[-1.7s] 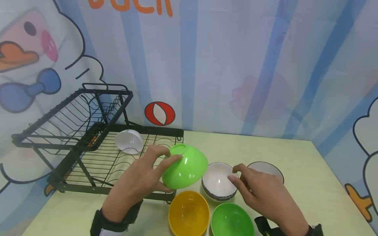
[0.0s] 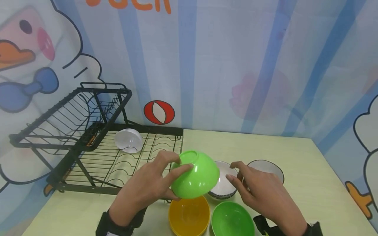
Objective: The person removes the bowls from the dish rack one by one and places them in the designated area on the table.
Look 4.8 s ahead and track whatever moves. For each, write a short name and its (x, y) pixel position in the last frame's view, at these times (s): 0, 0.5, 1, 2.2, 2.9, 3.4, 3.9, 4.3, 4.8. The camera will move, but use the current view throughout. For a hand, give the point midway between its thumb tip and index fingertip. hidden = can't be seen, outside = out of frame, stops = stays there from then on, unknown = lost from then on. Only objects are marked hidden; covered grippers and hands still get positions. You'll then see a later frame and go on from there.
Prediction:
green plastic bowl: (195, 174) (199, 178) (201, 180) (206, 186) (209, 188) (210, 188) (213, 187) (215, 187) (219, 186)
left hand: (185, 178) (189, 181) (191, 184) (197, 189) (199, 191) (200, 191) (202, 190) (205, 189) (207, 189)
right hand: (225, 170) (224, 170) (223, 171) (223, 171) (224, 174) (223, 176) (225, 175) (227, 175) (232, 174)

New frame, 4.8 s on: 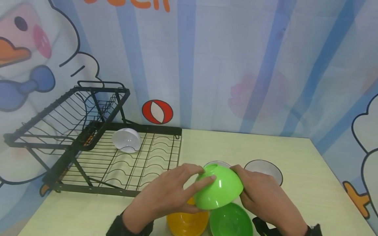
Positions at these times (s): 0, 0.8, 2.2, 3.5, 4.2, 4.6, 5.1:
green plastic bowl: (218, 187) (224, 186) (231, 197) (239, 204) (228, 212) (225, 215) (229, 217)
left hand: (206, 190) (208, 191) (206, 189) (203, 185) (199, 180) stops
right hand: (231, 174) (234, 174) (242, 177) (237, 181) (229, 189) (228, 193) (232, 194)

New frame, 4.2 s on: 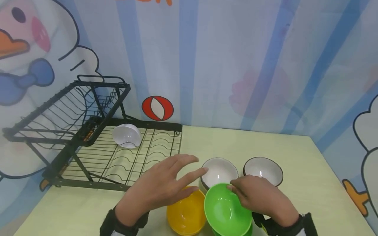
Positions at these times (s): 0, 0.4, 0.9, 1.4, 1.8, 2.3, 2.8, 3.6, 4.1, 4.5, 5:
green plastic bowl: (228, 209) (226, 212) (229, 214) (231, 216) stops
left hand: (200, 177) (199, 176) (199, 176) (198, 174) (196, 175) (196, 174) (190, 170) (171, 151) (155, 143) (147, 140) (147, 142)
right hand: (229, 187) (228, 190) (232, 191) (234, 195) (233, 199) (235, 197) (236, 192) (229, 193) stops

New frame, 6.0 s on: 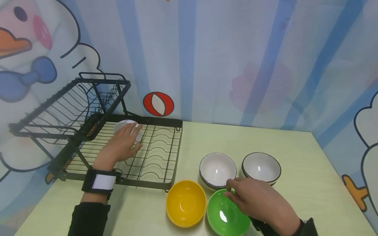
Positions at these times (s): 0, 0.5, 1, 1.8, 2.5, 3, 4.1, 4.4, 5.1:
plain white plastic bowl: (128, 131) (128, 131) (128, 131) (128, 131) (129, 134) (130, 134) (129, 133) (129, 133) (141, 130)

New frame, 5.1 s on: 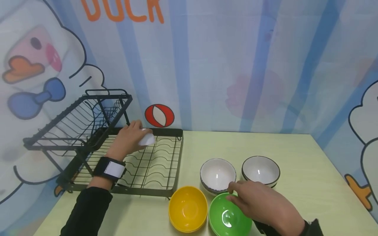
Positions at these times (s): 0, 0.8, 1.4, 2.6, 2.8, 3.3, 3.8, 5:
plain white plastic bowl: (143, 138) (156, 139) (158, 139) (173, 143) (177, 145) (187, 154) (193, 161) (209, 178)
left hand: (151, 139) (161, 140) (162, 141) (173, 147) (176, 149) (185, 157) (193, 164) (207, 180)
right hand: (225, 192) (231, 186) (233, 183) (228, 177) (228, 175) (227, 173) (223, 171) (224, 174)

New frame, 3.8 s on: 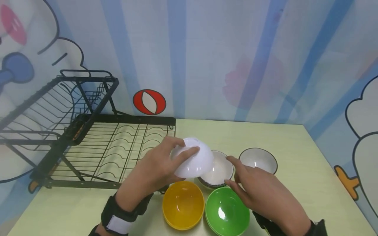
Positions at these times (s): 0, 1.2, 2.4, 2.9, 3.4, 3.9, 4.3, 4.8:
plain white plastic bowl: (192, 158) (211, 177) (217, 181) (219, 181) (226, 178) (230, 186) (241, 192) (266, 194)
left hand: (191, 160) (207, 179) (212, 183) (211, 182) (208, 182) (203, 178) (202, 178) (199, 174)
right hand: (223, 168) (225, 171) (229, 171) (230, 172) (238, 169) (238, 168) (245, 173) (267, 179)

